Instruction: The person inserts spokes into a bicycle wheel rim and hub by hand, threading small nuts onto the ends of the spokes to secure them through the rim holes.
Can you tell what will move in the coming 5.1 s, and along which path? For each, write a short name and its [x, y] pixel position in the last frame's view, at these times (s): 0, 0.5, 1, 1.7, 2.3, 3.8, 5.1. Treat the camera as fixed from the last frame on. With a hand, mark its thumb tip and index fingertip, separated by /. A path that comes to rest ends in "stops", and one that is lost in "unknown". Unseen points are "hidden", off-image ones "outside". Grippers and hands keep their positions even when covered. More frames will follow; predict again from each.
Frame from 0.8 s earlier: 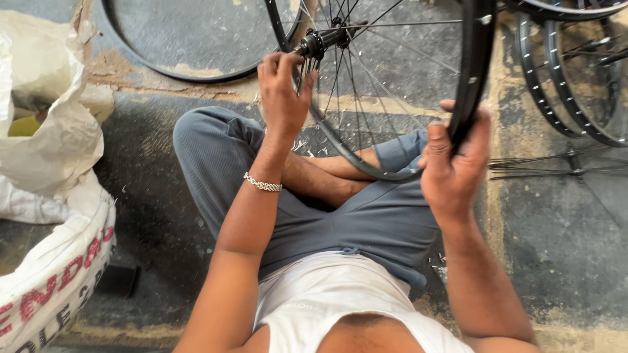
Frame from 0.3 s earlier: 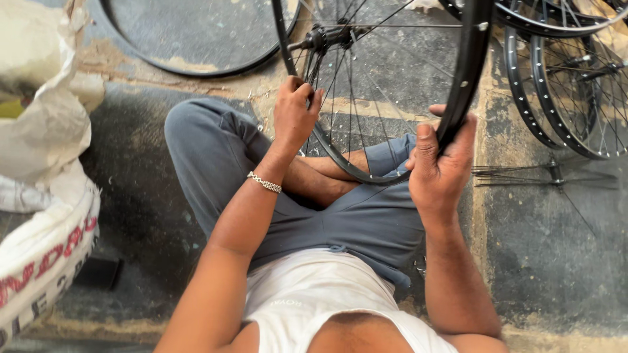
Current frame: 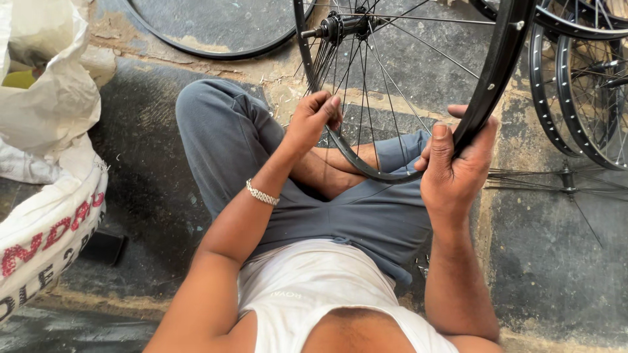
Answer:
black bicycle wheel with hub and spokes: [402, 47] [398, 54] [416, 58] [420, 63] [421, 67] [425, 138] [411, 72]
thin metal spoke: [334, 83] [382, 94] [387, 93] [387, 90] [387, 93] hidden hidden
left hand: [339, 99]/[338, 112] [391, 109]/[384, 119] [343, 59]/[353, 51] [339, 55]/[342, 50] [341, 55]/[341, 53] [404, 158]/[410, 135] [419, 116]/[431, 122]
right hand: [439, 124]/[450, 116] [410, 144]/[410, 146] [405, 147]/[404, 156] [406, 145]/[405, 154] [408, 144]/[406, 152] [460, 256]/[464, 248] [439, 254]/[446, 253]

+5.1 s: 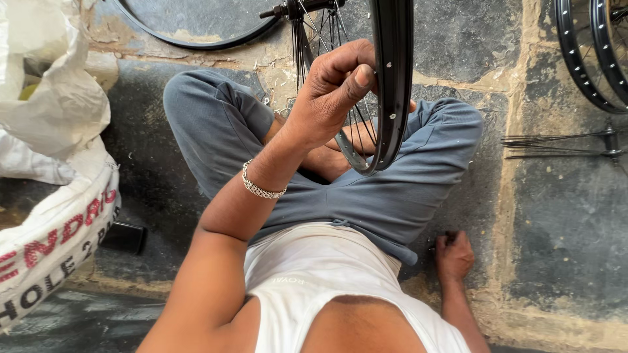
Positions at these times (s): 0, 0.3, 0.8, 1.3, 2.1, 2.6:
black bicycle wheel with hub and spokes: [353, 34] [349, 33] [356, 26] [338, 30] [334, 30] [327, 26]
small silver spoke nut: hidden [459, 228] [470, 198] [461, 184] [458, 160] [436, 111]
left hand: [364, 83]/[386, 90] [361, 75]/[373, 92] [369, 67]/[380, 85] [361, 67]/[390, 64] [353, 74]/[372, 88] [354, 66]/[365, 83]
right hand: [444, 236]/[451, 235] [463, 227]/[467, 226] [473, 204]/[475, 200] [461, 190]/[461, 185] [461, 164]/[456, 162] [440, 119]/[440, 107]

